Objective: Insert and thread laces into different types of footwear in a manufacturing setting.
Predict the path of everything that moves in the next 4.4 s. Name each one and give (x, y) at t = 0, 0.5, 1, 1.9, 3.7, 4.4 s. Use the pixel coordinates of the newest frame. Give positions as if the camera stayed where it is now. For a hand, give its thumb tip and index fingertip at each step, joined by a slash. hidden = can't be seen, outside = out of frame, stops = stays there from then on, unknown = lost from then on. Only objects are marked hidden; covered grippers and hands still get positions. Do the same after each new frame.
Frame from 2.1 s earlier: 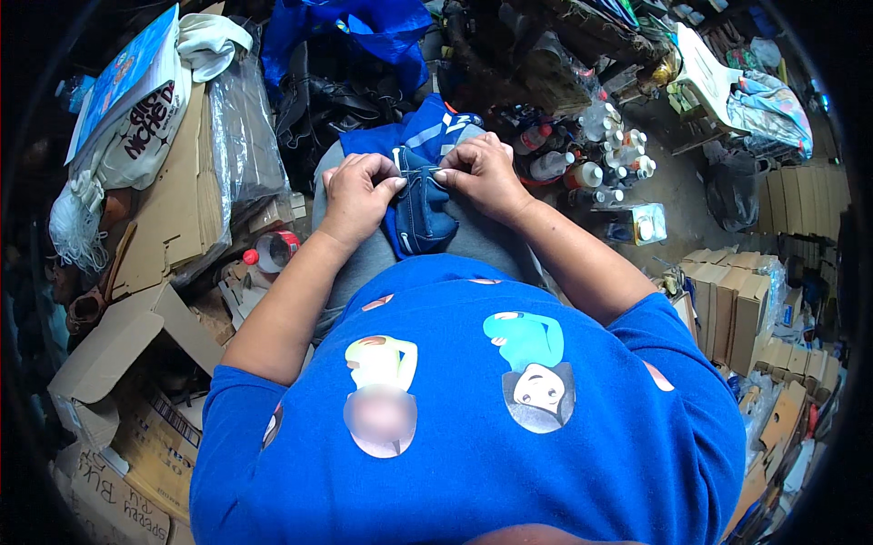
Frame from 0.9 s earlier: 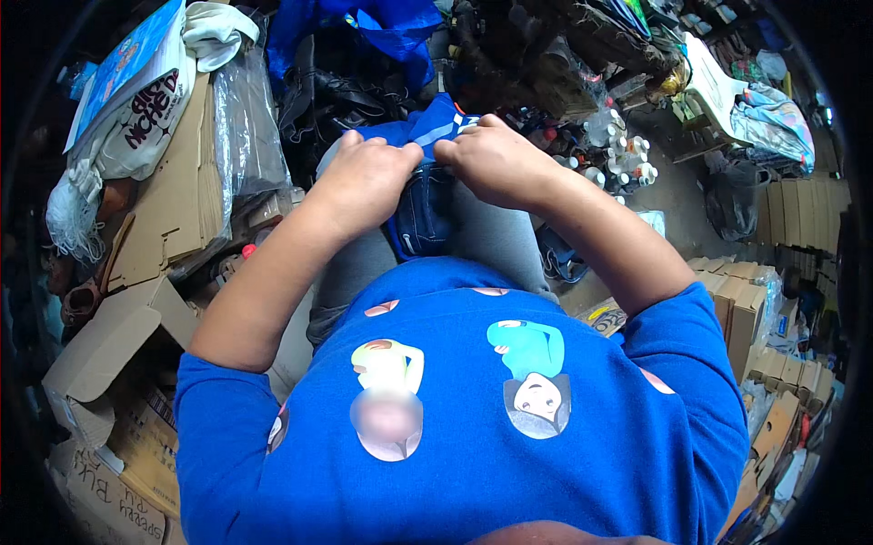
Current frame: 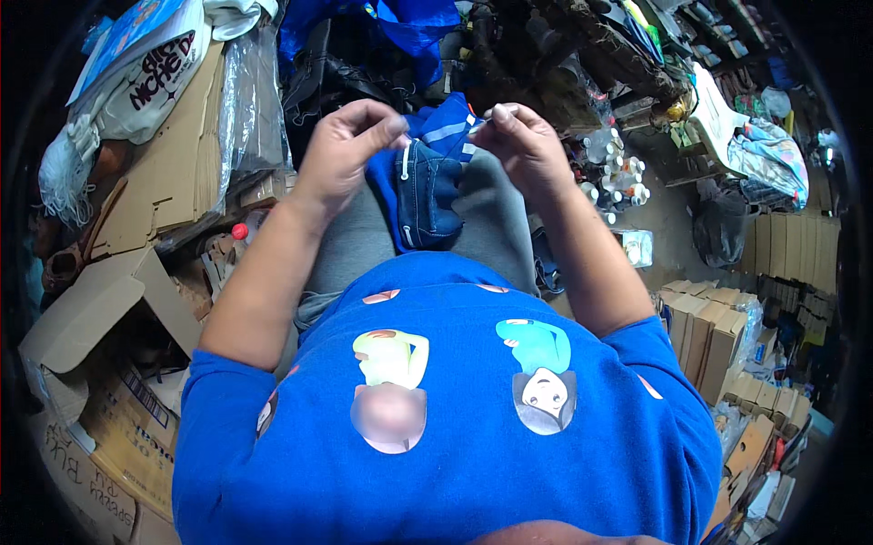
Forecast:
navy shoe upper with white lace: (428, 195) (428, 195) (428, 195) (428, 195) (423, 204) (412, 154)
thin white thread with needle: (434, 147) (433, 159) (431, 160) (474, 123) (437, 179) (496, 160)
left hand: (397, 121)/(395, 129) (385, 101)/(386, 122) (354, 146)/(369, 152) (464, 124)/(465, 119) (412, 164)/(406, 168) (452, 206)/(450, 202)
right hand: (504, 108)/(489, 114) (494, 111)/(496, 129) (511, 105)/(505, 112) (503, 95)/(492, 99) (450, 189)/(449, 179) (503, 166)/(500, 160)

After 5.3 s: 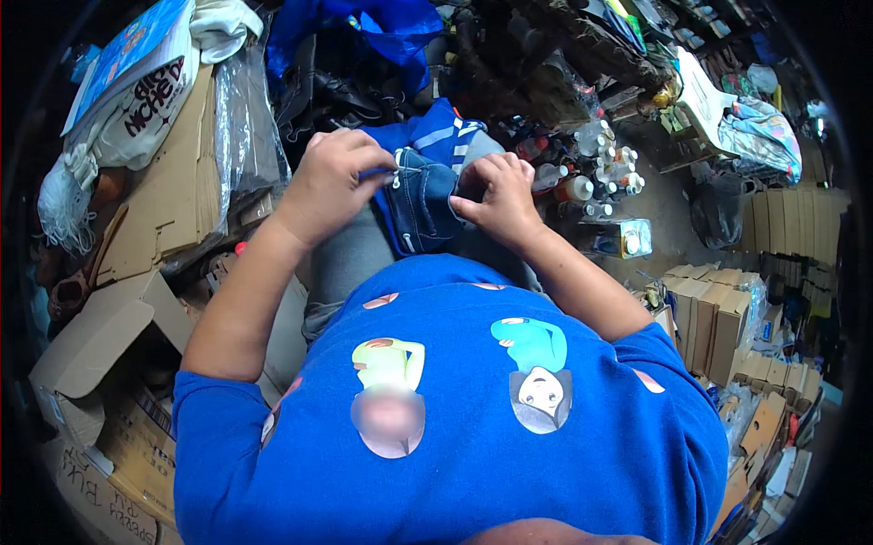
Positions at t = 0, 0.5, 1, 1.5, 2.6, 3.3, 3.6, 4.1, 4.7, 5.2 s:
left hand: (379, 179)/(387, 168) (392, 144)/(390, 134) (383, 162)/(387, 152) (405, 177)/(406, 161) (348, 134)/(355, 133) (350, 108)/(379, 108) (360, 116)/(374, 124) (386, 165)/(402, 155) (393, 175)/(401, 169) (387, 167)/(397, 169)
right hand: (453, 203)/(466, 171) (448, 205)/(457, 180) (446, 206)/(455, 177) (444, 194)/(452, 183) (437, 197)/(439, 196) (477, 127)/(463, 133) (469, 132)/(470, 142) (488, 130)/(484, 134) stops

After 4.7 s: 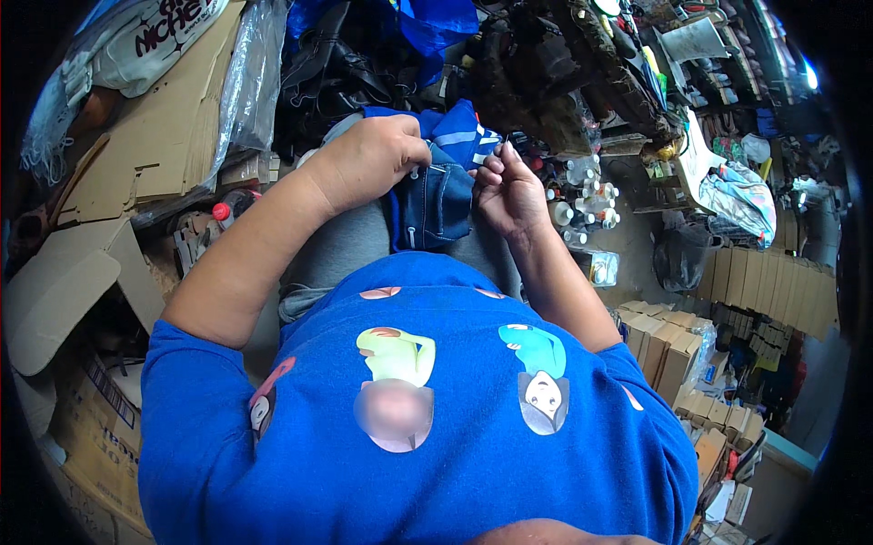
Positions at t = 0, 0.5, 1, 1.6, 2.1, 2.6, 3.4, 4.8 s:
thin white thread with needle: (441, 166) (438, 166) (438, 165) (466, 158) (446, 176) (448, 176) (442, 166) hidden
left hand: (413, 165)/(423, 161) (409, 155)/(419, 159) (410, 153)/(423, 158) (425, 159)/(428, 158) (423, 159)/(430, 156) (430, 160)/(432, 163) (424, 157)/(427, 154) (437, 207)/(442, 151)
right hand: (509, 142)/(504, 149) (509, 142)/(504, 149) (510, 141)/(504, 148) (518, 138)/(504, 139) (459, 196)/(469, 213) (467, 193)/(479, 210) (473, 204)/(474, 189) (462, 202)/(461, 194)

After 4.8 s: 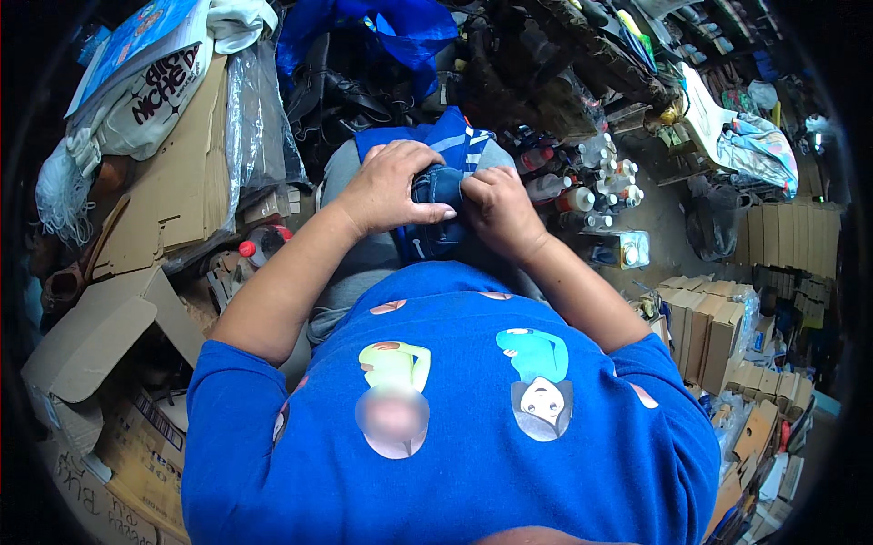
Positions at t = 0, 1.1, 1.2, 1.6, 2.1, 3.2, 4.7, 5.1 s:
navy shoe upper with white lace: (438, 204) (423, 222) (419, 220) (418, 210) (421, 202) (423, 199) (428, 185) (428, 185)
blue-handled scissors: hidden hidden hidden hidden (643, 44) (519, 177) (619, 30) (620, 29)
thin white thread with needle: hidden (480, 172) (482, 166) hidden hidden (456, 149) (165, 184) hidden
left hand: (443, 214)/(438, 160) (473, 190)/(460, 175) (468, 194)/(454, 186) (466, 180)/(465, 170) (455, 155)/(457, 146) (472, 140)/(471, 127) (170, 196)/(164, 189) (146, 167)/(138, 173)
right hand: (468, 205)/(465, 198) (505, 142)/(493, 150) (500, 145)/(489, 153) (640, 48)/(643, 47) (622, 16)/(633, 30) (524, 215)/(516, 176) (622, 35)/(629, 36) (577, 37)/(571, 33)

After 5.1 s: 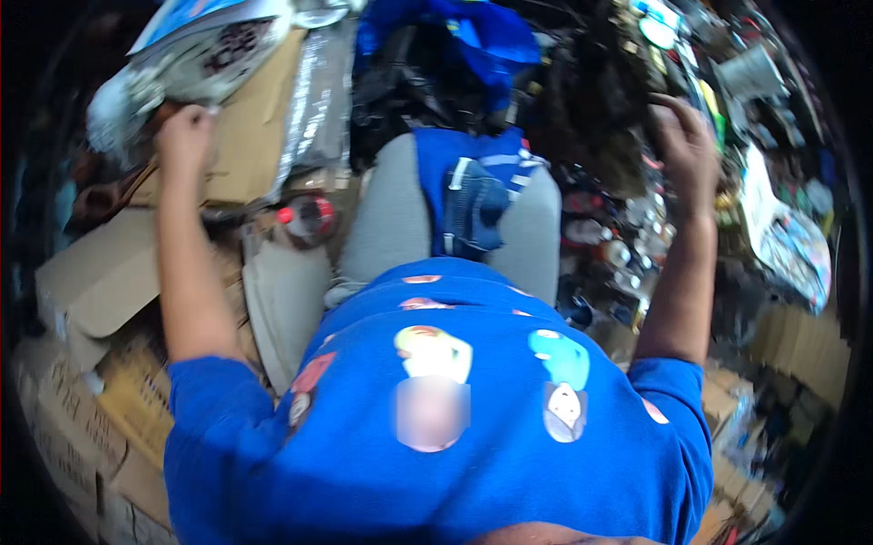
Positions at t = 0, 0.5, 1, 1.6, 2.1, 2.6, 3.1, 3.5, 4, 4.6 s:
navy shoe upper with white lace: (475, 208) (475, 220) (507, 227) (526, 239) (549, 253) (557, 257) (553, 205) (539, 217) (550, 206) (577, 226)
navy shoe upper with white lace: (576, 307) (576, 307) (576, 307) (576, 307) (576, 307) (576, 307) (576, 307) (576, 307) (561, 307) (639, 310)
blue cloth with white stripes: (457, 153) (457, 153) (457, 153) (457, 153) (476, 189) (448, 161) stops
left hand: (214, 110)/(205, 113) (66, 239)/(69, 210) (82, 238)/(84, 190) (99, 196)/(103, 141) (486, 224)/(515, 181) (551, 198)/(542, 171) (540, 144)/(538, 115) (505, 269)/(514, 239) (491, 241)/(511, 207) (522, 255)/(550, 210)
right hand: (661, 110)/(657, 103) (458, 210)/(463, 164) (529, 258)/(545, 211) (552, 305)/(553, 278) (572, 323)/(582, 302) (560, 340)/(559, 320) (512, 271)/(523, 255) (614, 286)/(616, 284) (559, 339)/(560, 335) (642, 323)/(648, 283)

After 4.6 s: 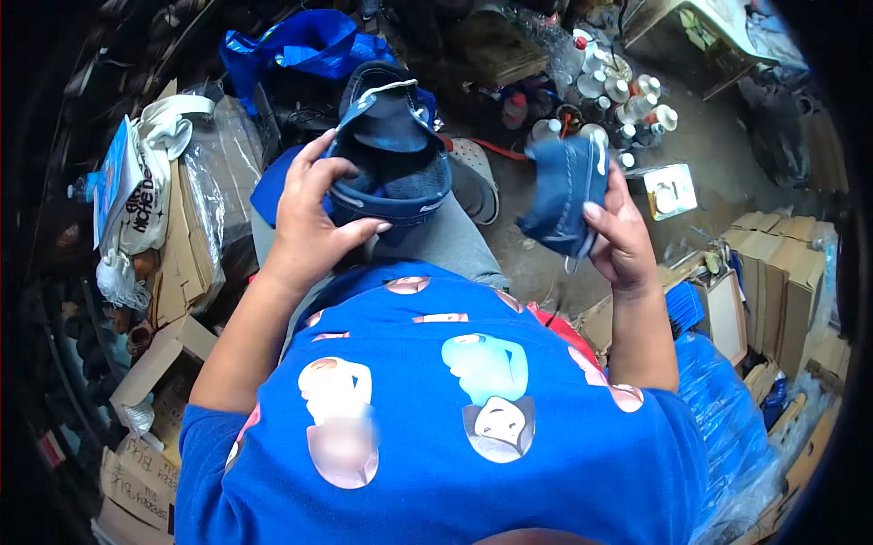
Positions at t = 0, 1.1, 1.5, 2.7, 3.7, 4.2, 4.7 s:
navy shoe upper with white lace: (389, 157) (314, 239) (330, 266) (366, 263) (365, 256) (373, 253) (367, 249)
navy shoe upper with white lace: (565, 191) (347, 137) (314, 154) (319, 160) (332, 182) (327, 184) (312, 184)
left hand: (370, 220)/(347, 166) (336, 245)/(296, 187) (353, 243)/(332, 201) (405, 223)/(374, 230) (306, 100)/(340, 136) (225, 166)/(243, 159) (199, 199)/(192, 201)
right hand: (587, 205)/(585, 147) (358, 239)/(357, 204) (376, 158)/(369, 131) (378, 83)/(385, 81) (398, 175)/(399, 106) (390, 173)/(370, 118) (368, 169)/(368, 116)

